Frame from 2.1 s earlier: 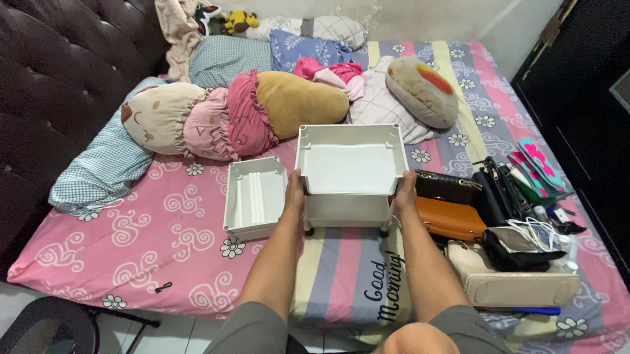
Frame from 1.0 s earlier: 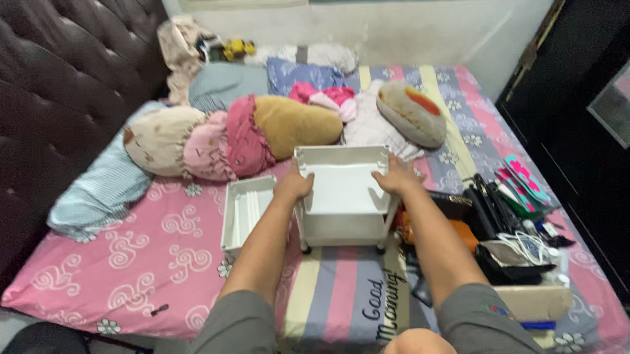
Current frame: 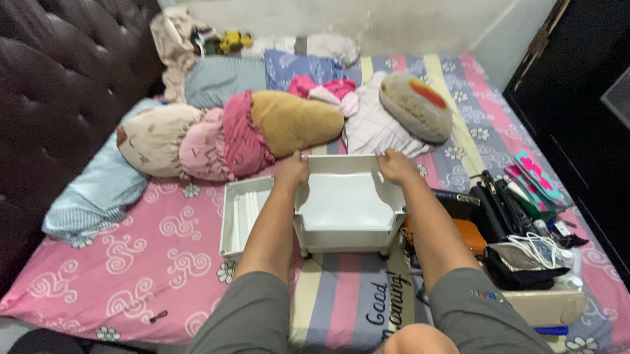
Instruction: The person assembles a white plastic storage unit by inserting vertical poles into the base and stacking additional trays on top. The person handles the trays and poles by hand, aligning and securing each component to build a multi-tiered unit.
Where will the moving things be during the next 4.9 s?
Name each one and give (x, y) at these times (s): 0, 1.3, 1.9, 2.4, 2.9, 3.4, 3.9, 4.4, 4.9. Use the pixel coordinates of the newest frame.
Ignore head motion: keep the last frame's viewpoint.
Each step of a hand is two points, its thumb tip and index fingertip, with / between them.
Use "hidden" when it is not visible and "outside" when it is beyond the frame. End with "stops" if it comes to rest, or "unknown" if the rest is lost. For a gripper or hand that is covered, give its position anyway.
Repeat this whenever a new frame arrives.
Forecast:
white plastic wheeled cart: (345, 208) (346, 218) (348, 202) (345, 198) (348, 193) (349, 200) (351, 189) stops
white plastic pole: (254, 218) (254, 218) (254, 218) (254, 218) (254, 218) (262, 212) (268, 208) (271, 205) (264, 192)
left hand: (304, 158)/(297, 156) (296, 173)/(309, 184) (296, 187)/(299, 186) (294, 180)/(283, 175) (319, 166)/(301, 149) (275, 172)/(266, 163) (234, 213)/(227, 207) (245, 225)/(235, 210) (240, 215)/(233, 211)
right hand: (377, 153)/(386, 156) (398, 167)/(394, 168) (399, 179)/(397, 178) (400, 176)/(411, 162) (379, 164)/(395, 145) (349, 159)/(363, 139) (254, 201)/(259, 192) (268, 226)/(283, 215) (262, 215)/(272, 213)

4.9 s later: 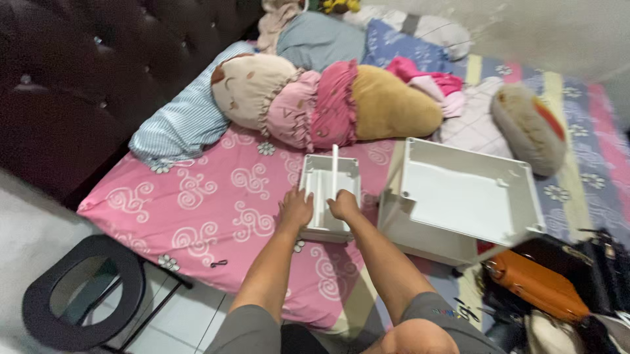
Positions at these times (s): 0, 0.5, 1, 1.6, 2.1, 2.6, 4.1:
white plastic wheeled cart: (458, 205) (458, 205) (439, 209) (434, 203) (432, 205) (413, 196) (407, 197)
white plastic pole: (335, 177) (546, 172) (587, 192) (578, 194) (547, 182) (567, 191) (578, 206)
left hand: (311, 195)/(303, 188) (440, 189)/(433, 179) (506, 229)/(496, 224) (504, 225)/(497, 223) (500, 228)/(490, 221) (564, 174)/(540, 194) (561, 199)/(541, 212)
right hand: (327, 200)/(336, 200) (489, 193)/(495, 186) (528, 211)/(530, 203) (528, 215)/(532, 206) (508, 211)/(512, 203) (472, 223)/(485, 210) (471, 228)/(475, 219)

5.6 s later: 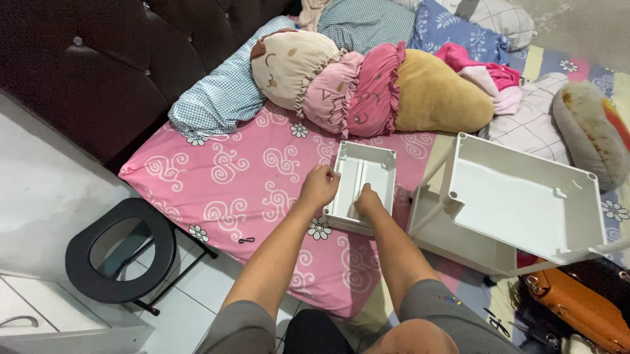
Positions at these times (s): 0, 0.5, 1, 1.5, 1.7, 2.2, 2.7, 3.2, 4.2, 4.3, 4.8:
white plastic wheeled cart: (507, 208) (507, 208) (507, 208) (489, 229) (497, 232) (500, 231) (506, 222) (502, 234) (487, 241) (506, 229) (506, 229)
white plastic pole: (591, 255) (591, 255) (591, 255) (591, 255) (591, 255) (591, 255) (591, 255) (591, 255) outside outside outside
white plastic pole: (357, 187) (368, 159) (500, 148) (465, 164) (466, 160) (468, 162) (466, 160) (459, 161) (452, 170) (454, 171) (495, 166)
left hand: (339, 176)/(333, 177) (344, 172)/(339, 174) (417, 203)/(413, 184) (426, 207)/(427, 197) (433, 208)/(430, 203) (433, 207)/(428, 207) (436, 208)/(427, 211) (440, 188)/(435, 165) (463, 112)/(463, 136) (453, 113)/(463, 117) (360, 166)/(351, 166)
right hand: (355, 203)/(366, 189) (356, 182)/(368, 174) (456, 178)/(465, 167) (445, 188)/(449, 173) (445, 191)/(449, 175) (437, 177)/(447, 171) (442, 159)/(448, 171) (520, 186)/(551, 178) outside outside (379, 190)/(383, 187)

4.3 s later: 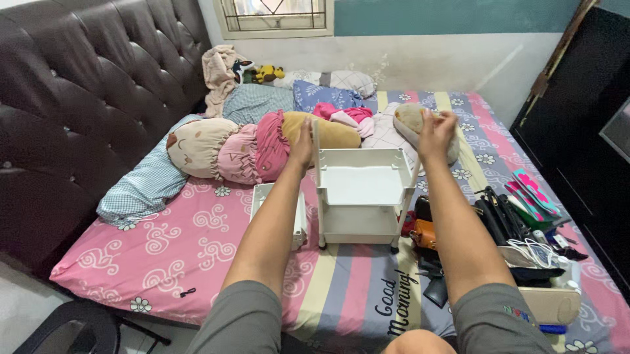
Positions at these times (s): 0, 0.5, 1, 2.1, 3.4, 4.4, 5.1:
white plastic wheeled cart: (362, 197) (362, 197) (362, 197) (361, 191) (368, 187) (361, 186) (362, 184)
white plastic pole: (419, 157) (413, 156) (413, 156) (419, 144) (336, 151) (336, 145) (336, 145)
white plastic pole: (316, 153) (337, 143) (337, 143) (312, 144) (356, 100) (350, 99) (350, 99)
white plastic pole: (279, 203) (279, 203) (288, 203) (428, 144) (452, 146) (406, 152) (401, 155)
left hand: (304, 120)/(316, 122) (267, 178)/(263, 181) (265, 188)/(261, 188) (328, 180)/(306, 176) (341, 167)/(343, 178) (378, 197)/(369, 199) (379, 199)/(369, 199)
right hand: (429, 112)/(438, 113) (290, 194)/(293, 191) (290, 228)/(298, 216) (411, 164)/(410, 167) (434, 160)/(434, 159) (391, 162)/(401, 177) (387, 167)/(389, 179)

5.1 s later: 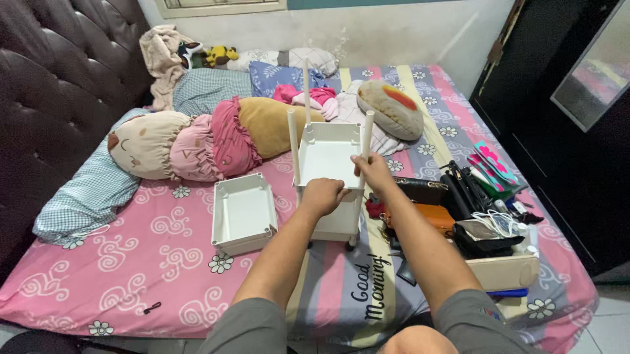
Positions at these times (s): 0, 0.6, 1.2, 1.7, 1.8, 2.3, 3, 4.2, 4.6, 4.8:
white plastic wheeled cart: (330, 179) (328, 180) (330, 181) (330, 179) (337, 173) (337, 173) (337, 173) (334, 183) (347, 180) (345, 178)
white plastic pole: (294, 147) (294, 147) (294, 147) (294, 147) (294, 147) (294, 147) (294, 147) (289, 145) (279, 125) (285, 115)
white plastic pole: (306, 91) (306, 91) (306, 91) (306, 91) (306, 91) (306, 91) (306, 91) (308, 95) (369, 88) (364, 86)
white plastic pole: (366, 146) (370, 149) (362, 147) (363, 144) (363, 146) (382, 157) (382, 157) (360, 143) (303, 162) (317, 147)
white plastic pole: hidden hidden hidden hidden hidden hidden (245, 214) (385, 122) (327, 138) (344, 130)
left hand: (348, 194)/(338, 195) (348, 195)/(338, 196) (347, 192)/(337, 193) (344, 191)/(335, 183) (328, 188)/(319, 186) (229, 206)/(227, 209) (229, 228)/(232, 224) (319, 176)/(286, 176) (283, 161)/(287, 156) (312, 174)/(306, 163)
right hand: (353, 159)/(357, 171) (356, 159)/(361, 168) (356, 176)/(361, 175) (358, 177)/(370, 167) (357, 174)/(372, 171) (262, 195)/(267, 192) (249, 237)/(259, 230) (368, 153)/(361, 153) (316, 172)/(309, 168) (327, 159)/(323, 156)

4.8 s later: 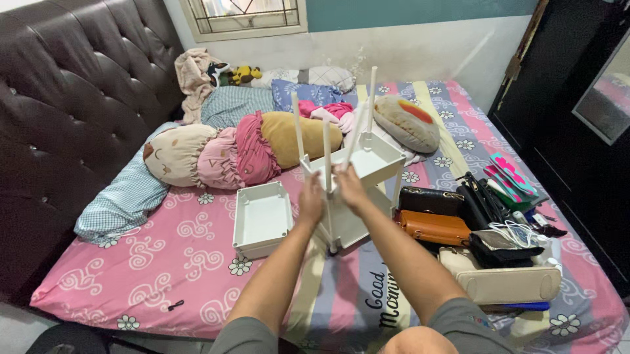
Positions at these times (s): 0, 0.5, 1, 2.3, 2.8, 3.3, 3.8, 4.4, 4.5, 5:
white plastic wheeled cart: (354, 185) (348, 190) (340, 194) stops
white plastic pole: (298, 126) (283, 114) (294, 114) (292, 120) stops
white plastic pole: (372, 99) (369, 100) (383, 112) (381, 120) stops
white plastic pole: (327, 155) (295, 152) (280, 144) (282, 156) stops
white plastic pole: (353, 140) (429, 138) (435, 147) (392, 152) (385, 157) (394, 154) (387, 156) stops
left hand: (323, 181)/(318, 171) (308, 167)/(309, 176) (292, 163)/(272, 161) (360, 191)/(352, 195) (362, 195)/(353, 200) (363, 194)/(355, 199) (364, 195)/(354, 198) (342, 191)/(336, 192) stops
right hand: (337, 167)/(333, 164) (410, 157)/(409, 164) (418, 154)/(413, 162) (375, 161)/(375, 175) (371, 168)/(374, 181) (382, 152)/(380, 166) (376, 161)/(379, 169) (379, 176)/(382, 176) (379, 179)/(381, 179) (380, 182)/(382, 176)

